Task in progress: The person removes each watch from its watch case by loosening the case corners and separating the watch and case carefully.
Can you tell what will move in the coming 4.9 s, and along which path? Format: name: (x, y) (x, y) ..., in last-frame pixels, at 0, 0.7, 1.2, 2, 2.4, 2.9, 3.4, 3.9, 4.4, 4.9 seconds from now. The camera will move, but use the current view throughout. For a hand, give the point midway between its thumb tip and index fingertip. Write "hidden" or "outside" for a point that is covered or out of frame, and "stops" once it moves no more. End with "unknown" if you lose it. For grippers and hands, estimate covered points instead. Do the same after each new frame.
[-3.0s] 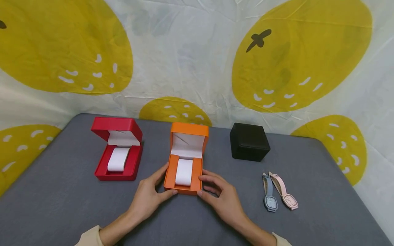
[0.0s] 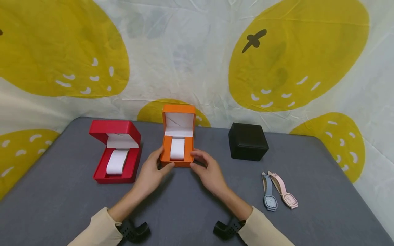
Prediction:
left hand: (171, 155) (190, 148) (215, 146) (243, 145) (244, 150) (244, 150) (243, 152) (242, 153) (240, 154) (235, 152)
right hand: (194, 159) (222, 155) (246, 144) (281, 135) (275, 138) (270, 139) (268, 142) (266, 143) (265, 143) (262, 143)

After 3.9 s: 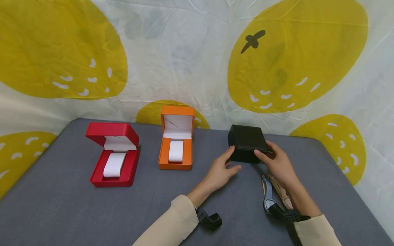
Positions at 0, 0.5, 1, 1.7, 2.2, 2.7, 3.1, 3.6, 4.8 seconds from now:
black watch box: (248, 143) (246, 145) (243, 144) (245, 144) (242, 145) (235, 148) (227, 153) (220, 160) (214, 184)
left hand: (242, 156) (240, 157) (235, 154) (236, 154) (233, 155) (226, 156) (217, 161) (210, 171) (200, 199)
right hand: (265, 146) (264, 146) (262, 146) (264, 145) (262, 147) (253, 151) (244, 157) (238, 164) (229, 189)

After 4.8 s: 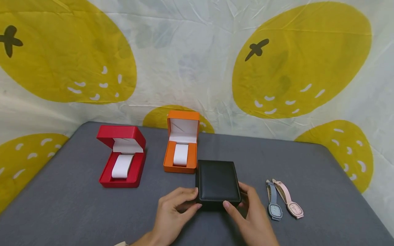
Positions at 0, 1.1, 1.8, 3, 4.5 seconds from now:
black watch box: (218, 185) (212, 193) stops
left hand: (204, 200) (198, 207) (199, 196) stops

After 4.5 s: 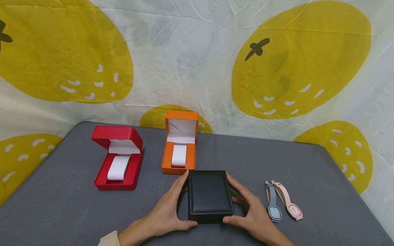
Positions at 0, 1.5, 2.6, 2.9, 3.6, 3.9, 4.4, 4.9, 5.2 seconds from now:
right hand: (229, 198) (230, 192) (231, 179) (231, 177) (231, 176) (230, 174) (232, 178) (232, 181) (233, 177)

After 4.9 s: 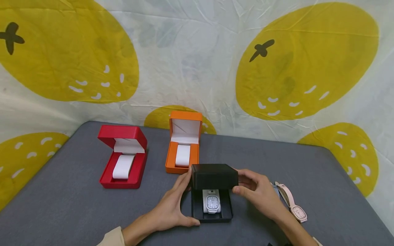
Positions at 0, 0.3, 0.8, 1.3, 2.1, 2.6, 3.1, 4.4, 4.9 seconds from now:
black watch box: (212, 192) (213, 191) (213, 191) (213, 189) (213, 189) (213, 187) (213, 185) (215, 185) (216, 185)
right hand: (235, 181) (237, 178) (236, 177) (236, 174) (236, 173) (237, 171) (237, 172) (241, 171) (239, 176)

